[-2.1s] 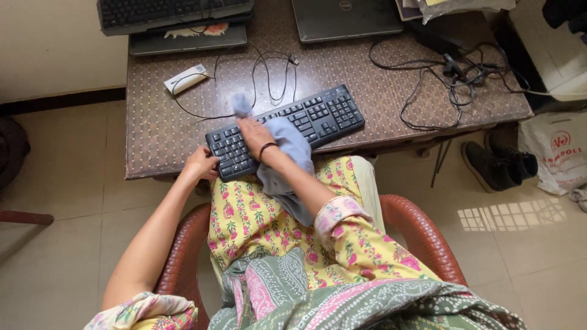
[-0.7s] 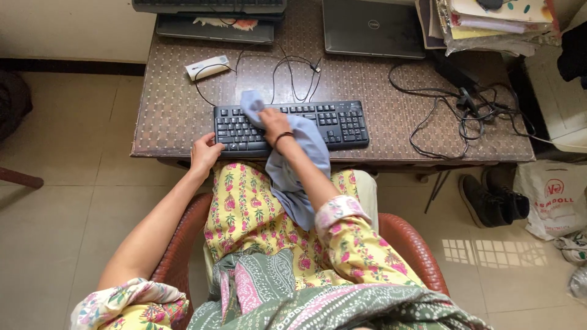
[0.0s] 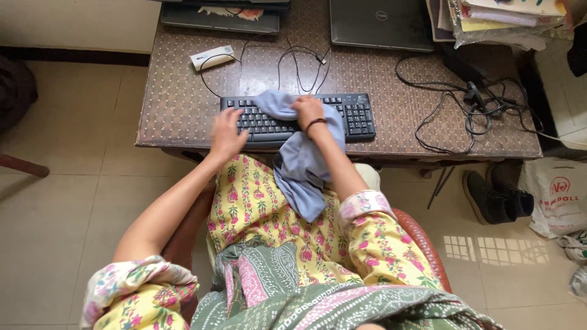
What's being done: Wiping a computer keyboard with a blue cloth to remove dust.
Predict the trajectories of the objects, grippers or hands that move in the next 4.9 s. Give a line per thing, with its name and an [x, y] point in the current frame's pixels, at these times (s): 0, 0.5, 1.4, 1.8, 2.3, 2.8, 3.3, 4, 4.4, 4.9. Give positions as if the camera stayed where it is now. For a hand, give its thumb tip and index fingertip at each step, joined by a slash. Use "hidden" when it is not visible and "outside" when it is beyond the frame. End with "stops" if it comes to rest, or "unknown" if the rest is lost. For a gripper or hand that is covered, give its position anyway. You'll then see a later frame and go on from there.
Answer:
blue cloth: [305, 154] [331, 154] [331, 164] [330, 168] [351, 171] [293, 168] [321, 178] [344, 174] [340, 163] [344, 163]
black wired keyboard: [298, 119] [300, 122] [296, 130] [301, 129] [302, 132] [299, 134] stops
left hand: [246, 133]/[238, 110] [308, 125]/[297, 99] [294, 124]/[294, 106] [285, 121]/[296, 106] [280, 117]/[293, 108] [277, 119]/[289, 110] [278, 121]/[289, 113] [279, 121]/[285, 115] [277, 120]/[284, 110] [278, 122]/[285, 110]
right hand: [298, 107]/[293, 107] [359, 116]/[357, 103] [310, 144]/[315, 131] [318, 151]/[313, 142] [388, 142]/[383, 142] [248, 165]/[244, 156] [310, 166]/[305, 158] [407, 140]/[398, 142] [327, 133]/[343, 117] [341, 130]/[361, 118]

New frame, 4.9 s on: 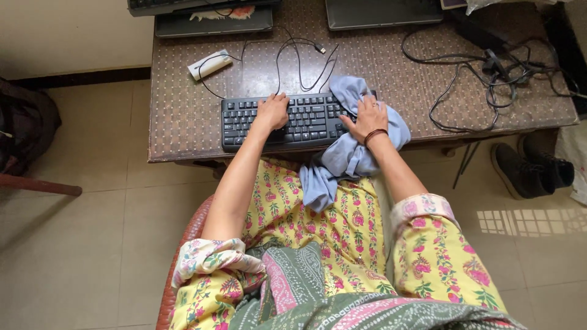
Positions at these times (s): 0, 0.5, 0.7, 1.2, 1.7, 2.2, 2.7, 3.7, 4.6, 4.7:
blue cloth: [354, 145] [360, 152] [362, 151] [354, 142] [355, 138] [358, 145] [350, 144] [343, 137] stops
left hand: [281, 112]/[287, 98] [281, 116]/[287, 98] [292, 124]/[289, 98] [316, 143]/[307, 103] [319, 139]/[308, 103] [320, 140]/[307, 102] [320, 140]/[304, 103] [313, 148]/[304, 106] [303, 148]/[289, 108] [303, 148]/[288, 107]
right hand: [347, 112]/[367, 96] [397, 109]/[401, 104] [412, 110]/[414, 93] [337, 125]/[352, 103] [337, 107]/[352, 85] [334, 137]/[351, 112] [316, 143]/[329, 116] [313, 117]/[316, 100] [305, 120]/[316, 96] [305, 130]/[315, 105]

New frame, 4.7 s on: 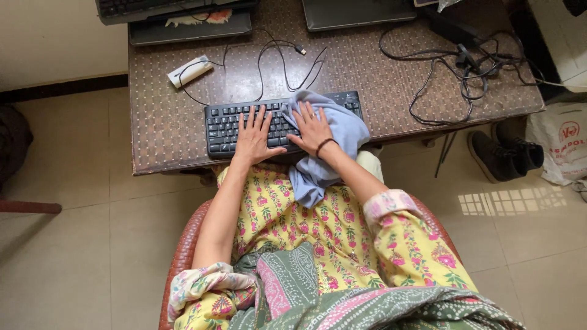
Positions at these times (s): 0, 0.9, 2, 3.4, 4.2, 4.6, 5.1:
blue cloth: [327, 139] [337, 138] [321, 142] [290, 146] [348, 146] [347, 144] [346, 141]
left hand: [286, 151]/[268, 112] [287, 151]/[268, 112] [285, 152]/[265, 115] [235, 124]/[208, 110] [239, 125]/[210, 110] stops
right hand: [287, 134]/[295, 107] [305, 117]/[324, 99] [290, 118]/[286, 109] [248, 154]/[248, 128] [335, 124]/[357, 109] [334, 121]/[351, 101] [363, 104]/[359, 91]

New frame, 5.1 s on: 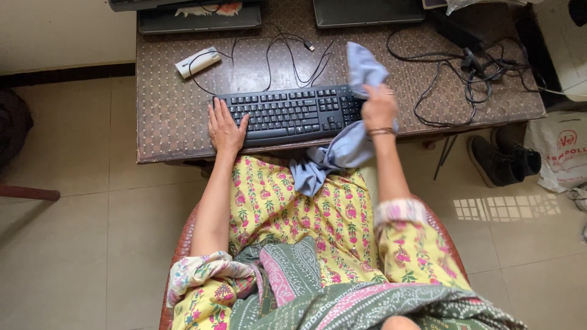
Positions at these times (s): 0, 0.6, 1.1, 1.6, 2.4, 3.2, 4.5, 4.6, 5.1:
blue cloth: [350, 138] [350, 137] [360, 149] [353, 139] [344, 140] [348, 148] [330, 144] [316, 143] [315, 143]
left hand: [248, 116]/[220, 100] [249, 117]/[220, 100] [250, 115]/[221, 99] [249, 115]/[220, 99] [249, 116]/[221, 99] [249, 117]/[223, 99] [239, 109]/[222, 100] [231, 108]/[220, 100] [229, 108]/[217, 100]
right hand: [370, 102]/[367, 89] [336, 119]/[348, 103] [403, 133]/[398, 125] [360, 110]/[357, 97] [345, 103]/[354, 86] [341, 144]/[349, 123] [312, 140]/[315, 118] [281, 151]/[284, 126] [303, 135]/[296, 131]

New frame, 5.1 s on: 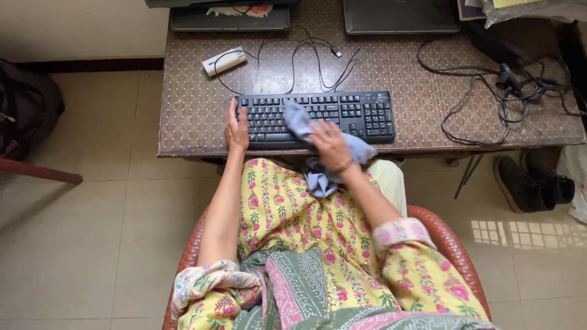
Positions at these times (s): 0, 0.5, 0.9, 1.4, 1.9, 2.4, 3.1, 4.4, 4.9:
blue cloth: [328, 148] [344, 141] [303, 136] [295, 135] [289, 141] [291, 139] [289, 140] [300, 135] [322, 132]
black wired keyboard: [315, 119] [327, 118] [325, 117] [325, 113] [328, 111] stops
left hand: [244, 108]/[234, 99] [232, 107]/[229, 96] [225, 107]/[226, 97] [217, 104]/[226, 95] [219, 103]/[230, 95] [219, 102]/[229, 94] [220, 102]/[229, 93] [225, 101]/[238, 94] [249, 102]/[245, 94]
right hand: [316, 140]/[310, 135] [333, 121]/[336, 105] [254, 123]/[259, 98] [248, 137]/[246, 105] [260, 127]/[246, 117] [261, 121]/[250, 118] [256, 114]/[256, 113] [281, 124]/[264, 107] [301, 104]/[317, 85]

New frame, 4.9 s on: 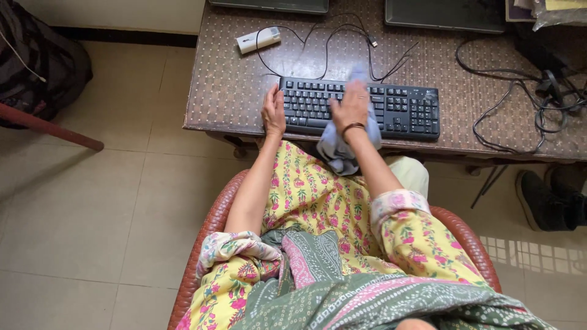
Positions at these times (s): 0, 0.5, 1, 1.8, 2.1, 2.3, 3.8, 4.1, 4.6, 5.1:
blue cloth: [349, 130] [331, 128] [379, 136] [387, 138] [352, 148] [396, 143] [394, 136] [373, 134] [308, 131] [398, 140]
left hand: [281, 92]/[277, 84] [282, 95]/[282, 88] [290, 97]/[291, 91] [361, 159]/[363, 159] [331, 111]/[347, 115] [366, 155]/[367, 155] [273, 92]/[269, 83] [268, 91]/[264, 82] [271, 92]/[268, 85] [277, 94]/[277, 89]
right hand: [331, 100]/[350, 82] [302, 112]/[314, 83] [379, 108]/[405, 87] [383, 126]/[399, 107] [374, 155]/[375, 150] [422, 117]/[415, 114] [427, 111]/[430, 101] [393, 108]/[396, 95] [290, 107]/[286, 98] [420, 120]/[420, 109]

